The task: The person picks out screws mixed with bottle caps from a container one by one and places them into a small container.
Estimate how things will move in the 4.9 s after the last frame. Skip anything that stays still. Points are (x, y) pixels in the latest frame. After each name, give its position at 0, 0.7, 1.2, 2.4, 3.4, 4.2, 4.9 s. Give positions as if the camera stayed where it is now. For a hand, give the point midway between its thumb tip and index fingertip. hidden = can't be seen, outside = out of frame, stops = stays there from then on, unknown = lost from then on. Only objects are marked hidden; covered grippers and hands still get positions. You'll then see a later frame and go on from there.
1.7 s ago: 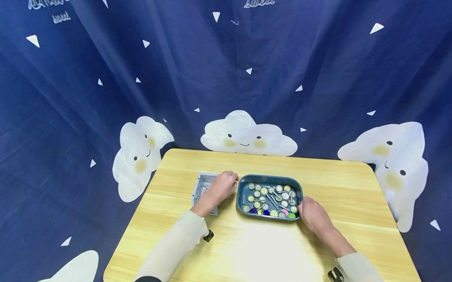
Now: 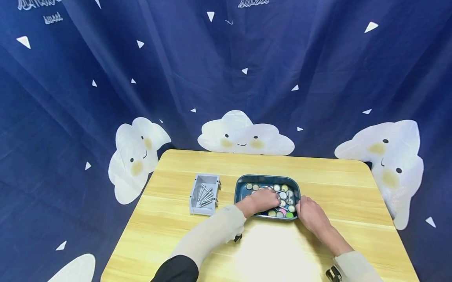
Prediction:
silver screw: hidden (268, 192) (247, 181) (212, 184) (210, 192) hidden hidden
left hand: (274, 203) (263, 196) (242, 184) (206, 188) (204, 197) (230, 186) (252, 199)

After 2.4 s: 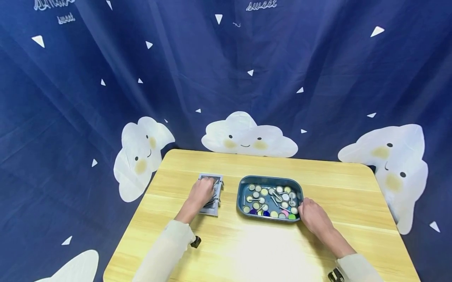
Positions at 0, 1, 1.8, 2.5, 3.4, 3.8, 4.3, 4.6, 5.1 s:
silver screw: (255, 200) (255, 200) (255, 200) hidden hidden (254, 188) (228, 181) (213, 183) (211, 192)
left hand: (209, 188) (207, 197) (233, 186) (254, 199) (255, 199) (250, 190) (224, 183) (210, 188) (206, 198)

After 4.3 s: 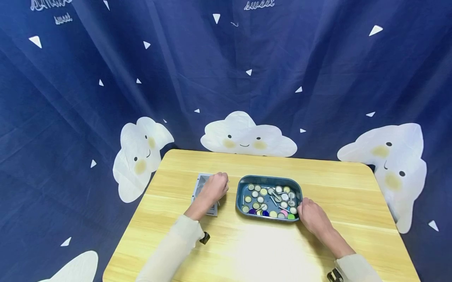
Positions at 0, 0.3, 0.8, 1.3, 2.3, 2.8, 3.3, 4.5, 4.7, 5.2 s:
silver screw: (227, 181) (212, 183) (210, 192) (210, 192) hidden hidden hidden hidden hidden hidden
silver screw: (261, 208) (261, 208) (261, 208) (261, 208) (261, 208) (261, 208) hidden hidden (264, 197) (254, 191)
left hand: (223, 183) (209, 188) (205, 198) (205, 198) (239, 189) (254, 201) (259, 206) (261, 203) (259, 203) (250, 199)

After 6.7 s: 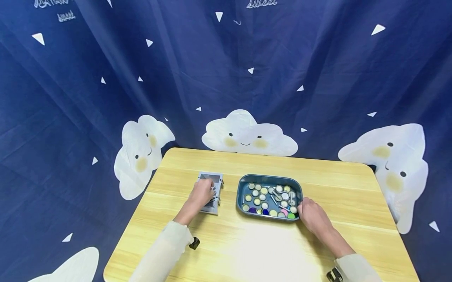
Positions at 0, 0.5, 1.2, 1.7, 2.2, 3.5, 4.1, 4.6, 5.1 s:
silver screw: (243, 198) (243, 198) (243, 198) hidden hidden hidden (250, 182) (222, 179) (207, 188)
left hand: (208, 191) (207, 196) (225, 182) (244, 191) (252, 195) (256, 195) (247, 184) (220, 181) (204, 189)

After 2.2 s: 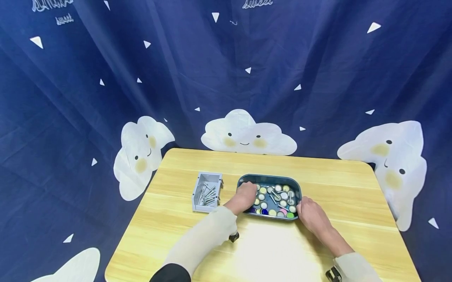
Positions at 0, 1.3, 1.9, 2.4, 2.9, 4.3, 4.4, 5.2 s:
silver screw: hidden hidden (249, 181) (221, 178) (207, 188) hidden hidden hidden
left hand: (251, 194) (255, 194) (246, 183) (219, 181) (204, 189) (209, 189) (213, 184) (266, 187)
right hand: (301, 206) (301, 207) (301, 207) (302, 207) (302, 202) (299, 196) stops

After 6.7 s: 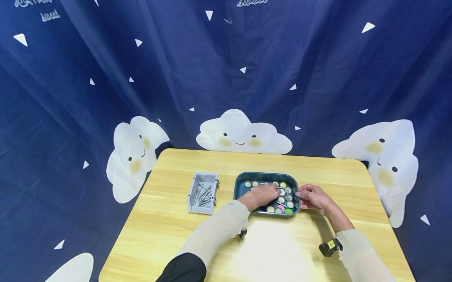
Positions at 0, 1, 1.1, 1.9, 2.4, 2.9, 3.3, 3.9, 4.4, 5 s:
silver screw: (278, 193) (250, 180) (242, 180) (205, 185) (206, 189) hidden hidden hidden hidden hidden
left hand: (275, 195) (245, 184) (237, 183) (202, 186) (203, 193) (202, 195) (202, 194) (217, 177) (250, 179) (271, 189)

